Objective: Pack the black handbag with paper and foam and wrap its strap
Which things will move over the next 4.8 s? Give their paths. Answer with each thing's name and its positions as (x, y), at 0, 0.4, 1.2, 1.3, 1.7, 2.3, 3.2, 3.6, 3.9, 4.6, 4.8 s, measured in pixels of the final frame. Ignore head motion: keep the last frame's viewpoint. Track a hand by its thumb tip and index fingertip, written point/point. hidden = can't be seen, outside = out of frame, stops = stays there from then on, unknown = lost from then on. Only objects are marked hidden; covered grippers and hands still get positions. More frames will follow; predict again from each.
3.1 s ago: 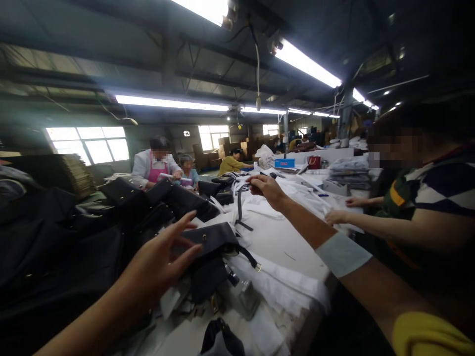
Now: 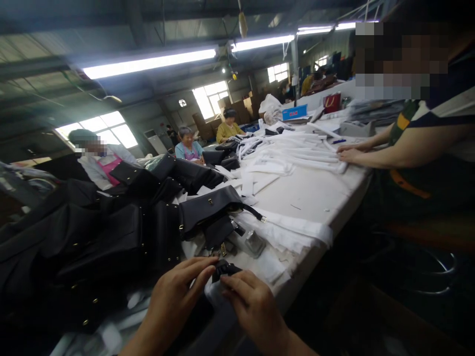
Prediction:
black leather strap: (212, 269) (214, 264) (209, 270) (210, 274) (210, 290) (219, 291) (221, 299) (218, 300) (224, 296) (233, 294) (235, 294)
black handbag with white wrapping: (208, 318) (214, 309) (215, 312) (214, 317) (213, 341) (214, 337) (227, 340) (225, 346) (228, 344) (232, 336) (232, 337)
left hand: (213, 270)/(219, 259) (218, 266)/(222, 261) (219, 276)/(223, 270) (219, 280)/(225, 275) (221, 295)/(226, 287) (220, 288)/(214, 292) (210, 301)/(228, 298) (224, 306)/(228, 298) (223, 302)/(223, 298) stops
right hand: (226, 290)/(219, 279) (230, 269)/(222, 255) (222, 277)/(218, 268) (221, 283)/(217, 274) (217, 300)/(217, 282) (222, 302)/(224, 281) (233, 300)/(228, 299) (232, 301)/(230, 301) (246, 288)/(246, 293) (269, 288)/(268, 290) (274, 287)/(273, 289)

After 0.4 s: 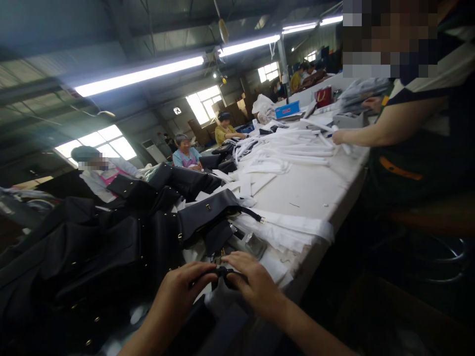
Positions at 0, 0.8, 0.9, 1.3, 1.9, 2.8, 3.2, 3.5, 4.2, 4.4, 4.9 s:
black leather strap: (212, 272) (205, 279) (206, 283) (208, 300) (217, 301) (219, 309) (217, 310) (224, 305) (234, 302) (235, 302) (226, 303)
black handbag with white wrapping: (208, 321) (209, 325) (208, 331) (209, 355) (209, 352) (223, 354) outside outside (230, 349) (230, 349) (233, 344)
left hand: (215, 275)/(219, 268) (216, 285)/(221, 278) (216, 289)/(223, 283) (219, 305)/(225, 296) (218, 297)/(213, 301) (209, 311)/(227, 307) (223, 316)/(227, 306) (222, 312)/(222, 307) (223, 313)/(223, 306) (223, 313)/(223, 306) (224, 311)/(223, 300)
right hand: (228, 276)/(219, 262) (219, 286)/(215, 277) (218, 292)/(215, 283) (215, 310)/(215, 291) (221, 312)/(222, 289) (230, 309)/(227, 308) (231, 310)/(229, 310) (247, 295)/(246, 300) (271, 292)/(270, 294) (276, 291)/(275, 293) (239, 300)/(232, 292)

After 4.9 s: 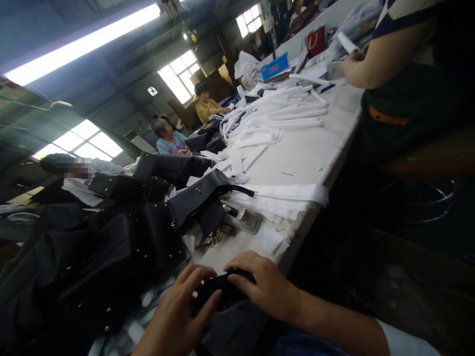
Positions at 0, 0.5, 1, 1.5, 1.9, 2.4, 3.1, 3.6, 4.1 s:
black leather strap: (219, 283) (208, 295) (196, 311) (193, 310) (194, 309) (195, 310) (196, 316) (200, 316) (199, 323)
black handbag with white wrapping: (221, 326) (211, 334) (199, 355) (197, 354) (197, 348) (196, 353) (191, 355) (192, 346) (192, 353)
left hand: (217, 291)/(216, 280) (209, 299)/(200, 299) (204, 313)/(195, 308) (202, 314)/(192, 306) (203, 317)/(193, 303) (204, 321)/(200, 302) (203, 329)/(201, 307) (205, 325)/(204, 306) (204, 335)/(207, 313)
right hand: (231, 278)/(224, 272) (220, 296)/(221, 292) (213, 308)/(211, 306) (211, 313)/(208, 304) (211, 310)/(208, 305) (211, 316)/(207, 309) (210, 323)/(206, 315) (210, 324)/(208, 314) (212, 329)/(208, 322)

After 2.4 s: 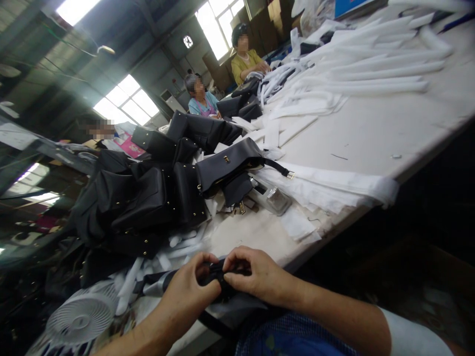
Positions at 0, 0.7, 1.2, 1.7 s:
black leather strap: (214, 270) (214, 275) (217, 276) (216, 281)
left hand: (221, 282)/(219, 263) (219, 287)/(219, 268) (222, 286)/(222, 267) (219, 292)/(224, 274)
right hand: (228, 280)/(225, 272) (227, 286)/(223, 277) (226, 287)/(225, 277) (227, 290)/(224, 283)

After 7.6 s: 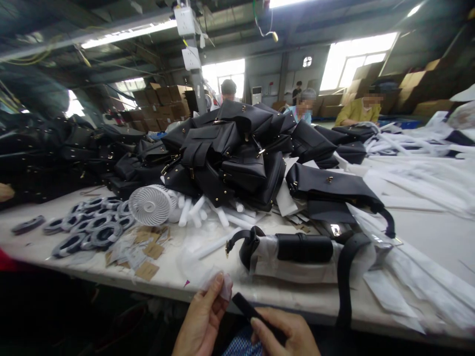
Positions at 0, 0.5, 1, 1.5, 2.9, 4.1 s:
black leather strap: (344, 292) (347, 301) (255, 270) (258, 227) (292, 185) (314, 202)
translucent white strap sleeve: (208, 272) (215, 278) (207, 240) (186, 170) (301, 179) (340, 201)
left hand: (221, 282)/(222, 277) (237, 284)/(238, 280) (228, 249)/(228, 240) (230, 199)/(228, 193) (332, 162)/(309, 183) (385, 202)/(340, 204)
right hand: (251, 321)/(252, 342) (247, 305)/(242, 312) (260, 277)/(251, 241) (262, 233)/(257, 203) (331, 192)/(319, 132) (379, 245)/(359, 208)

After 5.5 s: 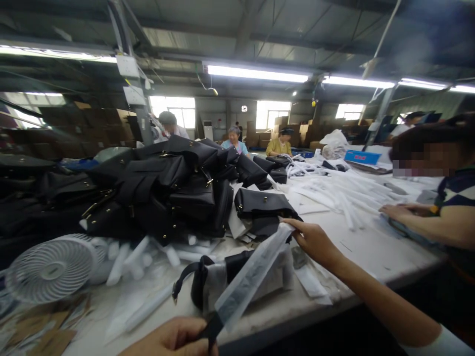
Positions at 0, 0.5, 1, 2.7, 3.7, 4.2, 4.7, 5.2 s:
black leather strap: (241, 287) (198, 319) (183, 344) (216, 270) (179, 236) (179, 235) (185, 232) (193, 196)
translucent white strap sleeve: (251, 275) (251, 254) (254, 257) (267, 229) (267, 229) (267, 229) (267, 229) hidden
left hand: outside (174, 346)/outside unknown
right hand: (293, 230)/(281, 222) (214, 316)/(200, 306) (189, 342)/(192, 346) unknown

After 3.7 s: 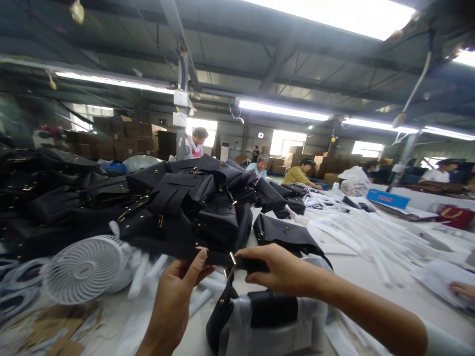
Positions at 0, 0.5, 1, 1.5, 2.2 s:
black leather strap: (219, 258) (221, 257) (224, 254) (240, 220) (271, 234)
left hand: (206, 252)/(206, 250) (210, 252)/(208, 248) (241, 274)/(232, 257) (243, 265)/(240, 260) (244, 262)/(242, 261)
right hand: (247, 282)/(232, 254) (230, 275)/(224, 255) (238, 268)/(227, 250) (243, 233)/(238, 233) (254, 237)/(247, 248)

